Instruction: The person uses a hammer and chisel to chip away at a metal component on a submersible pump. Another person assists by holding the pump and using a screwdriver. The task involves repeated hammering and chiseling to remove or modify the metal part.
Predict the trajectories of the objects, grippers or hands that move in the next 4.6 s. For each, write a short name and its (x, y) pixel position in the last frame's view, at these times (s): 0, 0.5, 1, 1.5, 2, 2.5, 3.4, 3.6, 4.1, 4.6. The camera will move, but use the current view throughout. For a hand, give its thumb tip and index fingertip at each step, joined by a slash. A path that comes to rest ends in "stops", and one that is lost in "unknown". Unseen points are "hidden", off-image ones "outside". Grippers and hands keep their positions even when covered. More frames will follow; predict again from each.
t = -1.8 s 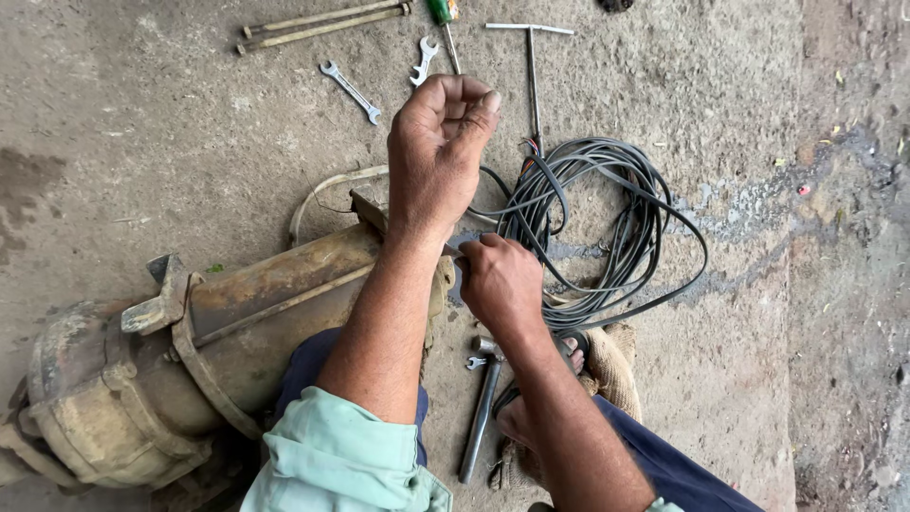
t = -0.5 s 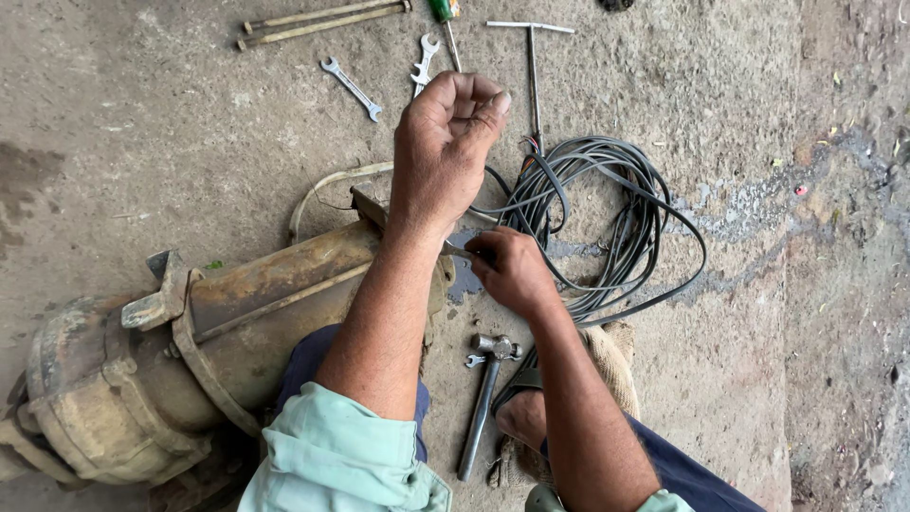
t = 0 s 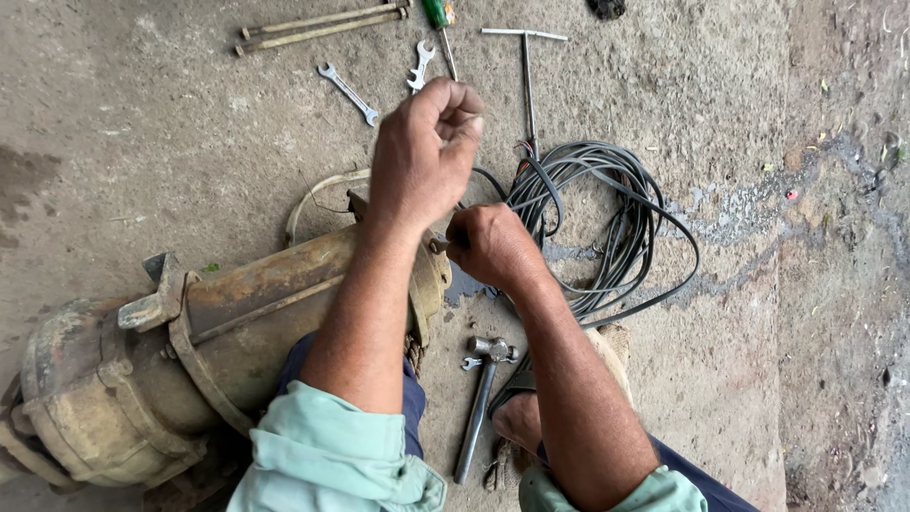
ball-peen hammer with steel handle: (479, 404) (479, 404) (479, 404) (469, 398) (558, 278) (608, 275) (599, 291) (597, 282) (585, 324) (560, 352)
steel open-ended spanner: (455, 243) (457, 223) (424, 217) (427, 217) (436, 215) (442, 212) (438, 223) (433, 235) (436, 255) (436, 255)
left hand: (478, 122)/(474, 119) (419, 220)/(454, 181) (419, 222)/(420, 205) (419, 223)/(426, 205) (419, 222)/(436, 199) (437, 219)/(443, 195) (436, 224)/(449, 191) (413, 201)/(432, 190) (405, 172)/(422, 166) (392, 163)/(413, 158)
right hand: (456, 245)/(459, 241) (464, 165)/(470, 168) (465, 297)/(484, 304) (452, 368)/(481, 355) (527, 266)/(549, 243) (539, 213)/(557, 161) (523, 214)/(545, 157) (528, 221)/(486, 177) (531, 272)/(520, 224) (508, 290)/(501, 243)

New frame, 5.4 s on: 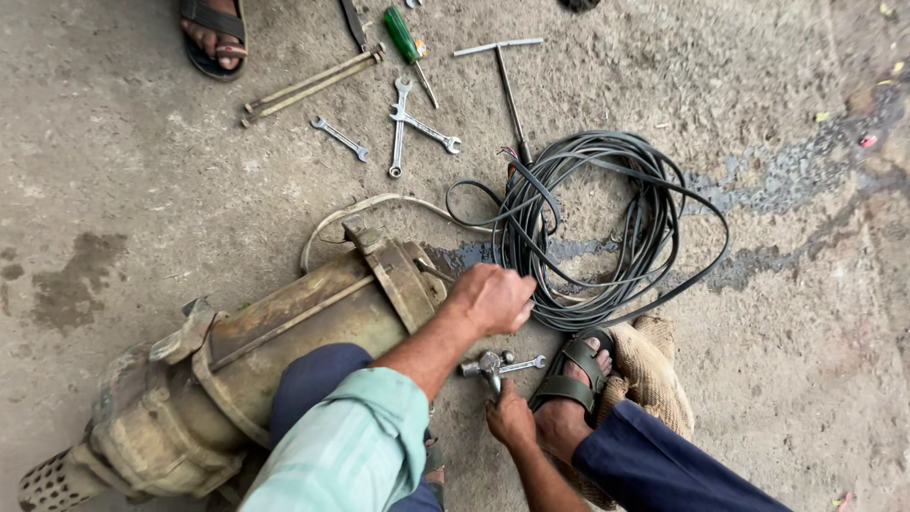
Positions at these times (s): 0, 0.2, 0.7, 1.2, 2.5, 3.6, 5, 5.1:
ball-peen hammer with steel handle: (506, 408) (504, 419) (503, 418) (493, 430) (499, 420) (509, 408) (517, 395) (530, 371)
steel open-ended spanner: (455, 282) (454, 266) (442, 266) (411, 308) (424, 312) (460, 270) (446, 300) (446, 300)
left hand: (534, 303)/(519, 295) (525, 242)/(520, 243) (517, 260)/(494, 259) (441, 409)/(417, 395) (486, 376)/(467, 362) (552, 264)/(527, 256) (431, 244)/(432, 247) (397, 218)/(402, 225)
right hand: (482, 395)/(502, 375) (476, 404)/(498, 387) (484, 401)/(499, 377) (475, 418)/(493, 395) (465, 402)/(495, 389) (475, 390)/(510, 372) (489, 366)/(500, 355) (503, 335)/(513, 327)

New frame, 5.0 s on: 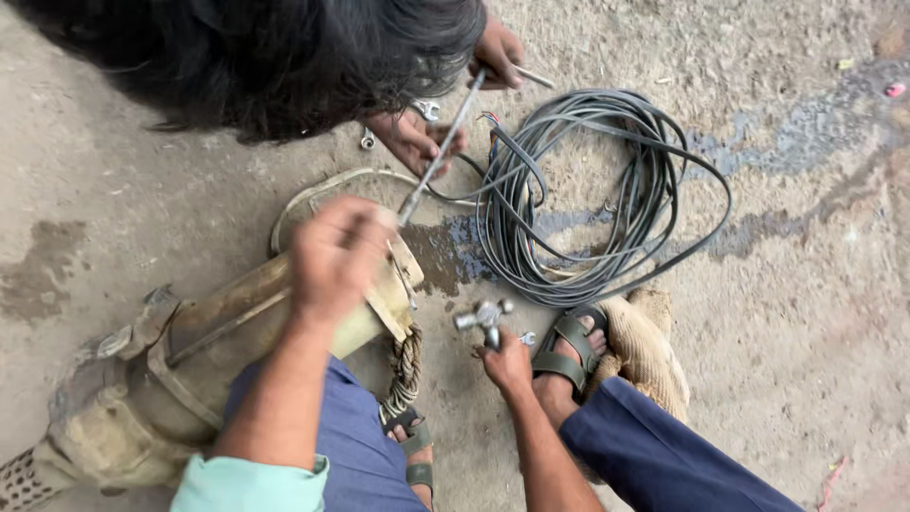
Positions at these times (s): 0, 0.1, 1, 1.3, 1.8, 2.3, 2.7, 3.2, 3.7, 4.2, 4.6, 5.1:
ball-peen hammer with steel handle: (500, 370) (511, 346) (501, 380) (483, 391) (483, 391) (483, 391) (483, 391) (483, 391) (482, 394) (486, 393) (515, 368) (506, 154)
steel open-ended spanner: (407, 284) (407, 284) (407, 284) (407, 284) (469, 312) (456, 302) (356, 218) (351, 209) (337, 216) (345, 215) (345, 222) (338, 226)
left hand: (392, 219)/(395, 221) (356, 192)/(363, 199) (378, 178)/(383, 174) (360, 174)/(361, 168) (351, 180)/(357, 178) (390, 192)/(395, 186) (419, 215)/(431, 173) (424, 157)/(403, 135) (399, 174)/(386, 126) (408, 178)/(389, 140) (418, 183)/(406, 157) (431, 193)/(416, 191)
right hand: (475, 341)/(487, 329) (488, 310)/(498, 301) (464, 337)/(485, 338) (478, 322)/(487, 312) (495, 304)/(499, 288) (495, 282)/(501, 282) (442, 206)/(441, 178) (468, 286)/(483, 286) (478, 359)/(483, 340) (465, 374)/(481, 356) (505, 331)/(512, 324) (482, 126)/(468, 71)

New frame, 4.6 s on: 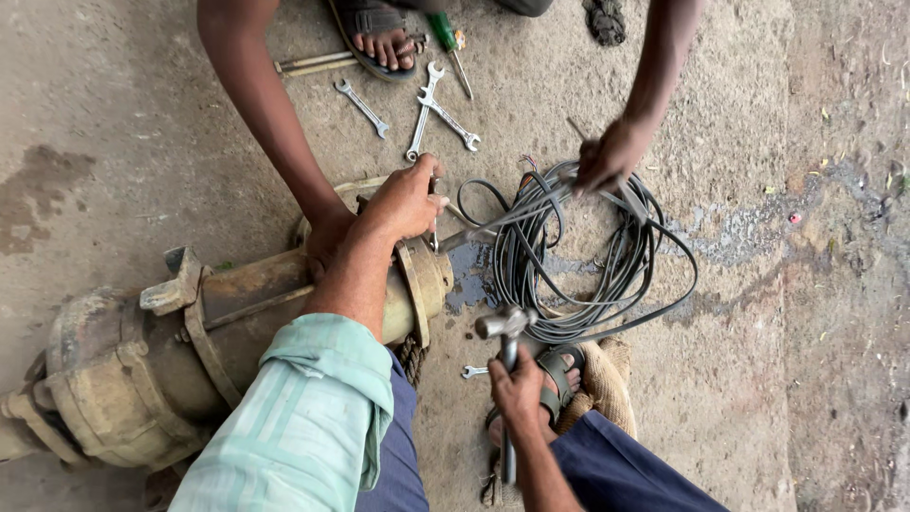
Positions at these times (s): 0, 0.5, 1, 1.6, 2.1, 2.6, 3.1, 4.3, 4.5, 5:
ball-peen hammer with steel handle: (509, 387) (580, 189) (560, 141) (587, 127) (525, 226) (493, 409) (469, 419) (499, 394) (514, 352) (514, 384)
steel open-ended spanner: (434, 213) (437, 215) (439, 223) (441, 221) (439, 223) (452, 224) (449, 283) (455, 316) (457, 305) (443, 309)
left hand: (450, 196)/(442, 169) (458, 208)/(443, 203) (457, 217)/(444, 209) (458, 218)/(448, 211) (469, 210)/(444, 191) (465, 230)/(458, 207) (469, 325)/(460, 317) (443, 351)/(448, 341) (422, 319)/(460, 269) (413, 312)/(433, 306)
right hand: (488, 353)/(495, 348) (530, 160)/(534, 111) (508, 114)/(481, 96) (524, 118)/(486, 91) (501, 198)/(504, 154) (465, 372)/(487, 348) (430, 397)/(447, 370) (473, 349)/(487, 346) (493, 316)/(504, 308) (495, 332)/(505, 322)

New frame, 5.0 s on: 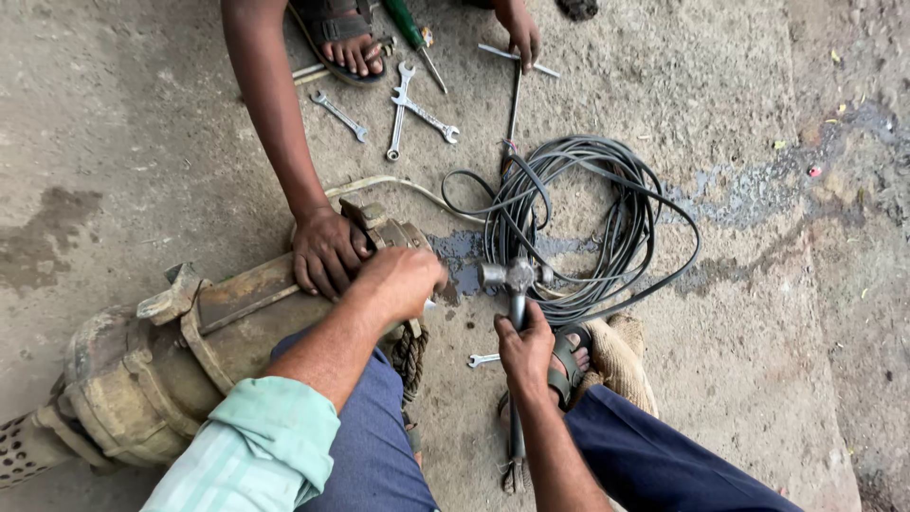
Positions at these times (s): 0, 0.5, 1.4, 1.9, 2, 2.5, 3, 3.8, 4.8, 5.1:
ball-peen hammer with steel handle: (516, 363) (488, 407) (513, 375) (490, 409) (487, 411) (455, 409) stops
steel open-ended spanner: (431, 293) (440, 300) (432, 286) (434, 282) (432, 269) (421, 189) (418, 211) (429, 231) (442, 245) (448, 279)
left hand: (412, 303)/(431, 296) (443, 310)/(436, 299) (436, 323)/(446, 300) (446, 320)/(443, 302) (452, 318)/(452, 302) (434, 182)/(423, 133) (423, 177)/(411, 170) (268, 83)/(256, 72) (316, 85)/(308, 79) (330, 88)/(320, 84)
right hand: (499, 316)/(509, 305) (458, 378)/(473, 348) (531, 392)/(524, 364) (487, 448)/(506, 429) (478, 443)/(502, 423) (453, 407)/(464, 383) (410, 226)/(416, 204) (420, 204)/(429, 216) (442, 235)/(442, 245) (439, 265)/(438, 265)

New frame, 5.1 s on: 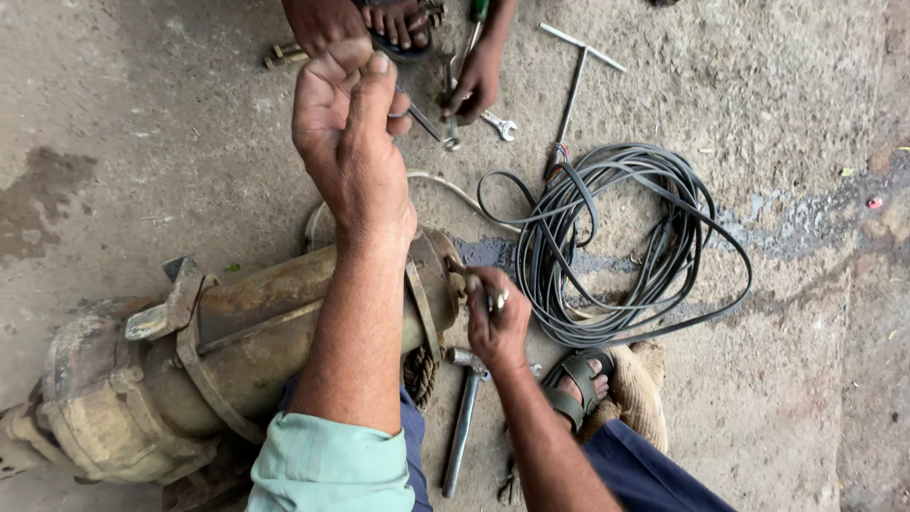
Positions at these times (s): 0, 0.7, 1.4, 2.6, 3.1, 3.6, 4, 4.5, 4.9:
steel open-ended spanner: (476, 284) (496, 263) (494, 285) (522, 269) (487, 227) (465, 223) (460, 218) (438, 222) (475, 295)
left hand: (378, 63)/(365, 56) (378, 57)/(380, 50) (374, 54)/(375, 50) (356, 72)/(377, 91) (363, 71)/(381, 89) (368, 66)/(384, 78) (374, 72)/(388, 81) (384, 60)/(390, 78) (412, 70)/(419, 86)
right hand: (469, 269)/(468, 268) (520, 247)/(511, 254) (504, 298)/(511, 303) (546, 251)/(539, 262) (490, 191)/(502, 206) (458, 185)/(475, 196) (445, 177)/(464, 190) (419, 194)/(440, 200) (480, 303)/(488, 304)

